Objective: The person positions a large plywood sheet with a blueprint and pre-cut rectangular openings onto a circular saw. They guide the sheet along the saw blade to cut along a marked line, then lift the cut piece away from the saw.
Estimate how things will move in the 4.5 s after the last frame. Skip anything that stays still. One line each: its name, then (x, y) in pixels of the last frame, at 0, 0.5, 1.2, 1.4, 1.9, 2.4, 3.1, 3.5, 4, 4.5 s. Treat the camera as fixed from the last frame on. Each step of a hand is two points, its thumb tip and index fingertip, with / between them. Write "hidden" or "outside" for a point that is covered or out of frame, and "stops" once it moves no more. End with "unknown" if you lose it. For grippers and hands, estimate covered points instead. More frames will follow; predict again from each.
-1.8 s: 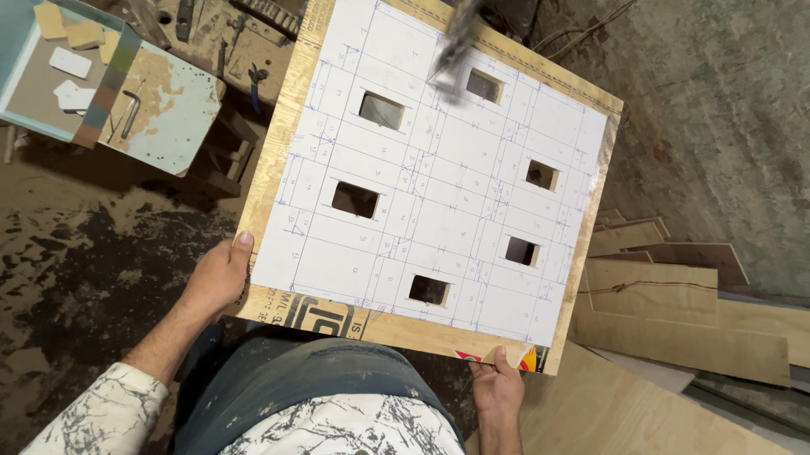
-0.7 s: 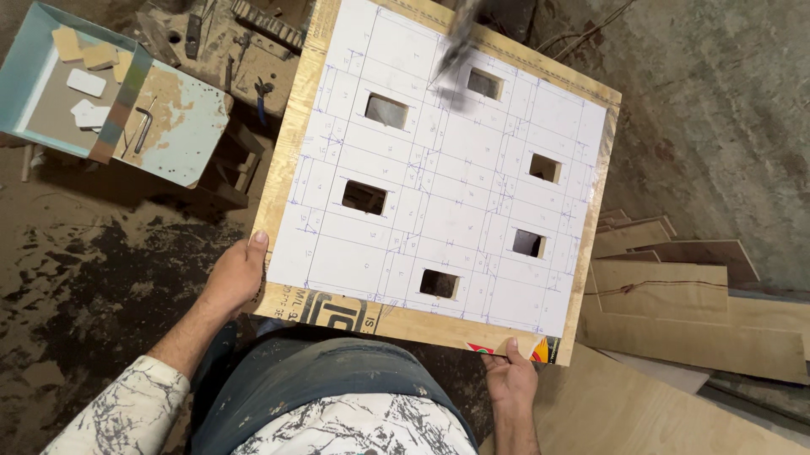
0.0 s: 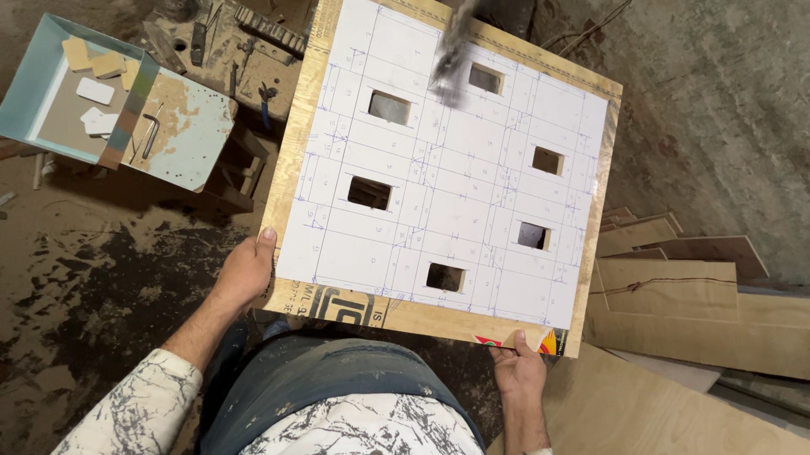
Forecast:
plywood sheet with blueprint and rectangular openings: (458, 171) (456, 169) (453, 164) (454, 161) (455, 160) (454, 158) (453, 155) stops
left hand: (268, 231)/(276, 250) (267, 227)/(273, 248) (264, 220)/(268, 243) (265, 219)/(267, 243) (264, 215)/(265, 239) (264, 212)/(266, 236) (263, 210)/(264, 228) stops
right hand: (521, 334)/(521, 326) (517, 332)/(518, 322) (517, 324)/(517, 315) (518, 323)/(518, 313) (517, 321)/(516, 313) (516, 319)/(516, 310) (515, 315)/(516, 307) stops

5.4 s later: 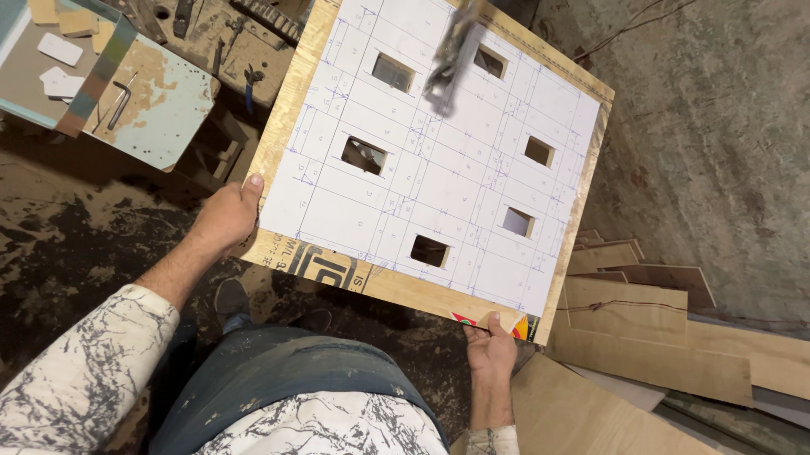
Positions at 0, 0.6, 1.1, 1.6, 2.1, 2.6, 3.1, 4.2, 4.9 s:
left hand: (255, 176)/(248, 199) (256, 175)/(253, 200) (259, 172)/(254, 197) (260, 171)/(256, 197) (257, 165)/(252, 190) (260, 159)/(260, 188) (257, 174)/(252, 198) stops

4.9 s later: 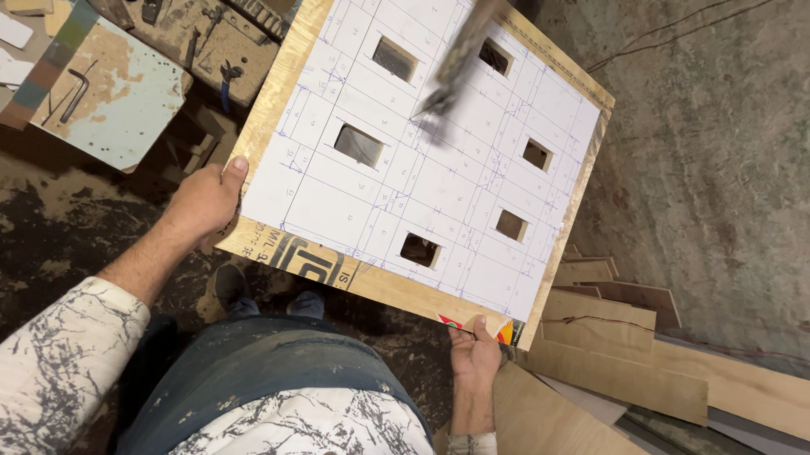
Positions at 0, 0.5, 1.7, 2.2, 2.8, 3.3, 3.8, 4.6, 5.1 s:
plywood sheet with blueprint and rectangular openings: (451, 142) (451, 140) (452, 134) (454, 136) (452, 130) (452, 129) (454, 124) stops
left hand: (237, 161)/(229, 183) (236, 158)/(227, 183) (239, 157)/(229, 182) (240, 153)/(230, 176) (238, 152)/(232, 175) (236, 147)/(228, 172) (238, 145)/(228, 171) (243, 141)/(231, 166) (244, 139)/(232, 162)
right hand: (482, 317)/(484, 307) (481, 316)/(483, 305) (485, 311)/(486, 302) (486, 311)/(488, 302) (486, 307)/(488, 296) (483, 307)/(486, 297) (487, 304)/(489, 294) (487, 303)/(489, 293) (490, 298)/(491, 288)

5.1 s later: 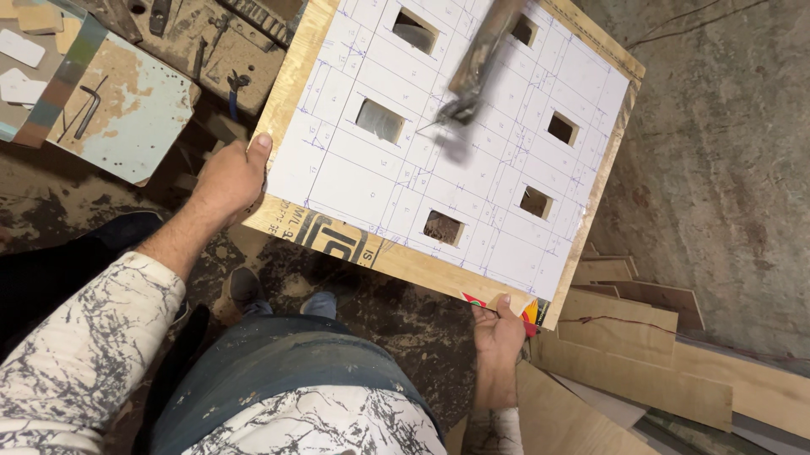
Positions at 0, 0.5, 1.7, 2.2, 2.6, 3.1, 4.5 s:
plywood sheet with blueprint and rectangular openings: (473, 116) (475, 113) (475, 107) (475, 104) (477, 104) (477, 100) (477, 91)
left hand: (263, 137)/(252, 161) (264, 132)/(257, 157) (265, 124)/(257, 150) (265, 124)/(259, 151) (268, 119)/(260, 147) (267, 115)/(259, 142) (264, 101)/(262, 139)
right hand: (507, 295)/(508, 285) (508, 293)/(507, 284) (513, 287)/(510, 278) (516, 283)/(511, 273) (515, 284)/(510, 274) (515, 283)/(512, 272) (521, 273)/(514, 265)

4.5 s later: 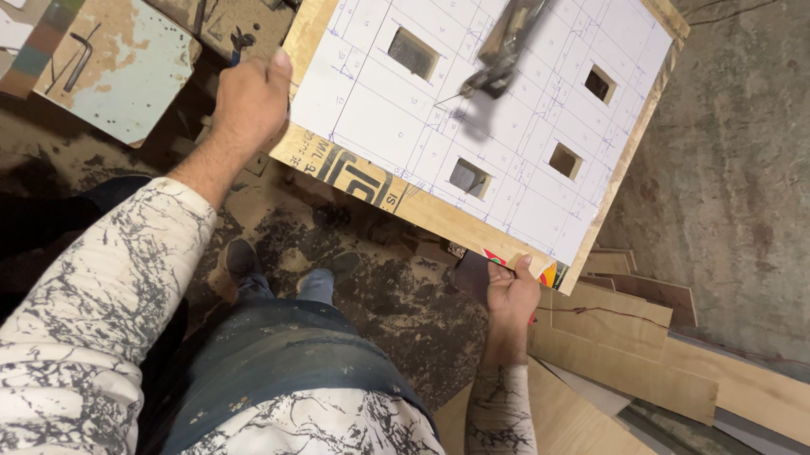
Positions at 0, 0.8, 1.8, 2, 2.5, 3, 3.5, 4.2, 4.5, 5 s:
plywood sheet with blueprint and rectangular openings: (506, 59) (514, 60) (518, 53) (518, 52) (517, 47) (518, 42) stops
left hand: (280, 50)/(275, 93) (309, 84)/(283, 84) (307, 77)/(282, 80) (307, 76)/(282, 78) (307, 75)/(282, 77) (308, 72)/(282, 76) (308, 69)/(281, 74) (309, 63)/(285, 56) (310, 62)/(286, 60) (313, 59)/(289, 52)
right hand: (529, 257)/(522, 249) (514, 243)/(506, 235) (515, 241)/(506, 232) (515, 244)/(508, 235) (516, 238)/(507, 229) (519, 235)/(508, 228) stops

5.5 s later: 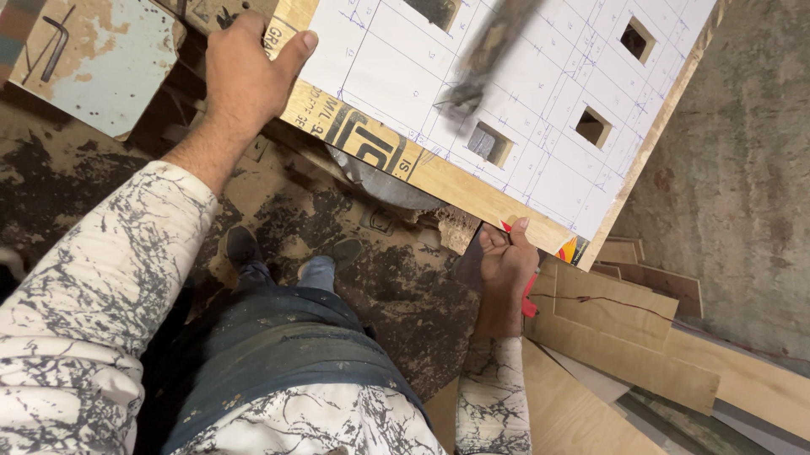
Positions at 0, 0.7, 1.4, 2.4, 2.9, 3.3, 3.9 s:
left hand: (307, 37)/(279, 35) (312, 34)/(282, 36) (314, 30)/(285, 32) (313, 26)/(285, 29) (304, 24)/(285, 12) (299, 22)/(277, 15) (300, 22)/(279, 23)
right hand: (527, 219)/(512, 212) (529, 219)/(514, 212) (532, 216)/(516, 209) (531, 214)/(514, 207) (529, 211)/(513, 205) (531, 207)/(515, 202) (533, 203)/(516, 198)

